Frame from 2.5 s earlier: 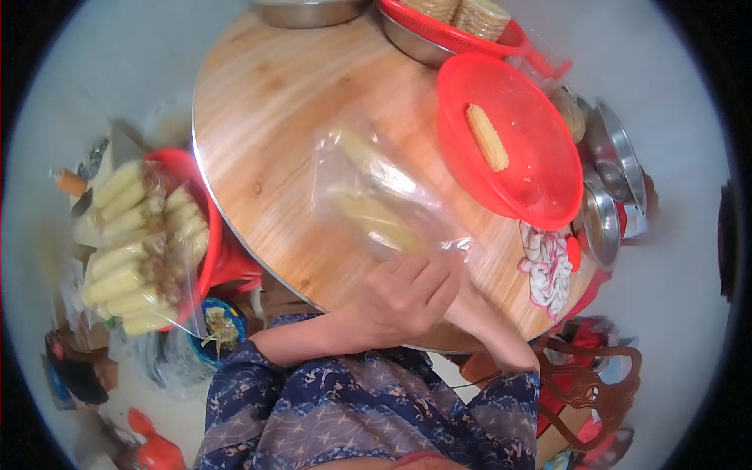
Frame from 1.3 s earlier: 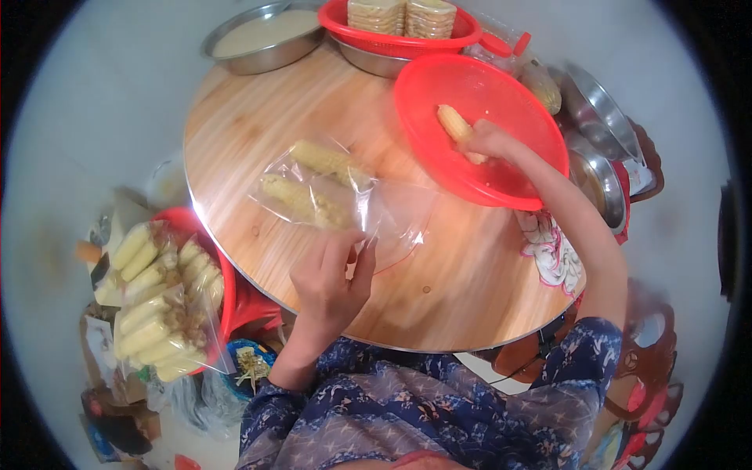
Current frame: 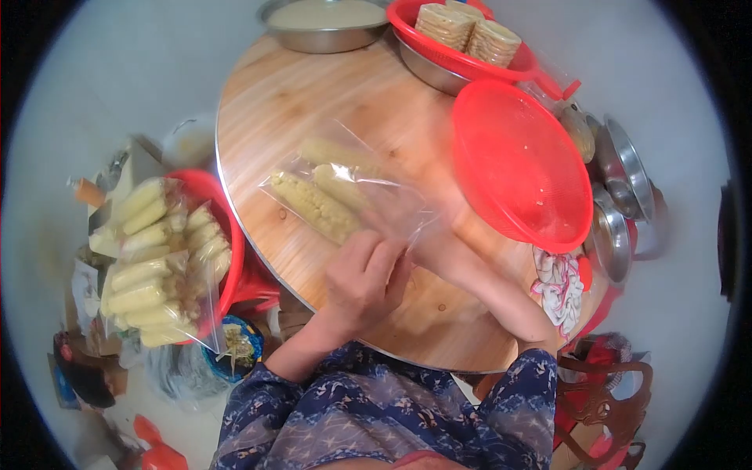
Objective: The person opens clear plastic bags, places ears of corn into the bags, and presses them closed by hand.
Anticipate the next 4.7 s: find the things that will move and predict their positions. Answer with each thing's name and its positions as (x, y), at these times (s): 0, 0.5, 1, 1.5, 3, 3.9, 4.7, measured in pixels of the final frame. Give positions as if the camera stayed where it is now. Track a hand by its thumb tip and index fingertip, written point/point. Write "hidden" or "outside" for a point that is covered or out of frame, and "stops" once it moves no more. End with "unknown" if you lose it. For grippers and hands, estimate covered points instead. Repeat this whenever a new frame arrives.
clear plastic zip bag: (350, 194) (354, 193) (366, 209) (367, 206) (335, 199) stops
red plastic colander: (522, 164) (522, 164) (522, 164) (522, 164) (518, 187) (269, 194) (92, 388)
white and pink cloth: (558, 289) (558, 289) (558, 289) (554, 279) (558, 272) stops
left hand: (403, 251)/(406, 244) (398, 266)/(400, 245) (372, 293)/(387, 272) (361, 284)/(379, 271) (422, 271)/(401, 210) (277, 319)/(260, 259) (128, 398)/(128, 389)
right hand: (370, 217)/(364, 180) (380, 222)/(381, 193) (454, 245)/(467, 236) (556, 292)/(572, 281) (552, 289)/(556, 264) (438, 275)/(426, 243) (419, 262)/(408, 230)

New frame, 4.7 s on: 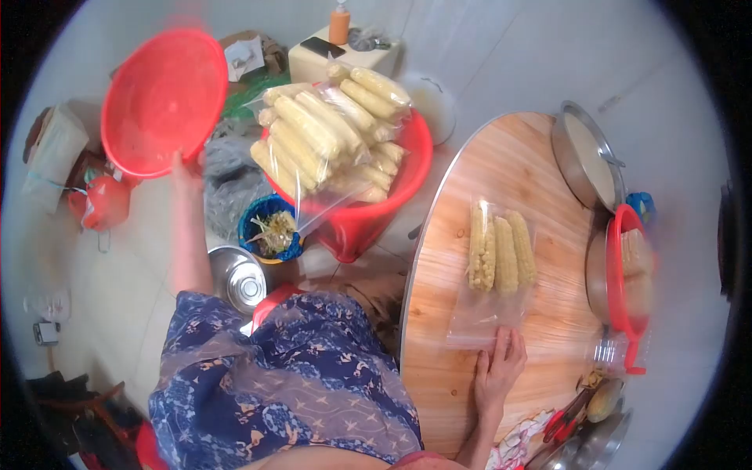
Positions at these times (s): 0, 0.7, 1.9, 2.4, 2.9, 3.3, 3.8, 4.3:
clear plastic zip bag: (496, 268) (496, 268) (489, 293) stops
red plastic colander: (165, 103) (237, 184) stops
left hand: (179, 147)/(187, 144) (386, 329)/(401, 327) (425, 334)/(442, 334) (423, 334)/(436, 337) (418, 331)/(429, 330) stops
right hand: (483, 353)/(502, 331) (504, 365)/(528, 350) (453, 356)/(465, 341) (444, 354)/(453, 346) (443, 351)/(452, 350) (436, 352)/(444, 348) (445, 354)/(453, 345) (445, 357)/(452, 349)

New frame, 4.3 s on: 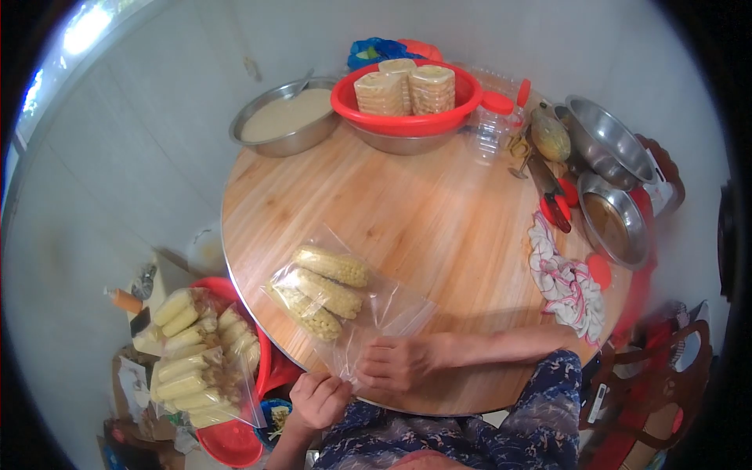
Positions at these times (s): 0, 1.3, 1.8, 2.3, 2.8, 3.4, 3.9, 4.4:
clear plastic zip bag: (345, 303) (344, 303) (342, 302) (340, 310) (341, 312) (334, 303) (268, 257) (169, 279)
husked ear of corn: (325, 293) (325, 293) (325, 293) (329, 292) (323, 294) (310, 299) (279, 289) (188, 280)
husked ear of corn with rough kernels: (305, 310) (305, 310) (305, 310) (308, 309) (303, 310) (290, 311) (257, 294) (183, 301)
left hand: (344, 390)/(344, 386) (347, 389)/(348, 384) (344, 392)/(346, 385) (331, 387)/(330, 381) (329, 386)/(328, 379) (327, 361)/(319, 342) (219, 253)/(234, 247) (130, 287)/(137, 278)
right hand: (380, 379)/(370, 374) (367, 384)/(362, 377) (368, 382)/(359, 377) (389, 353)/(382, 350) (426, 320)/(417, 314) (402, 298)/(410, 297) (284, 241)/(277, 221) (388, 263)/(379, 244)

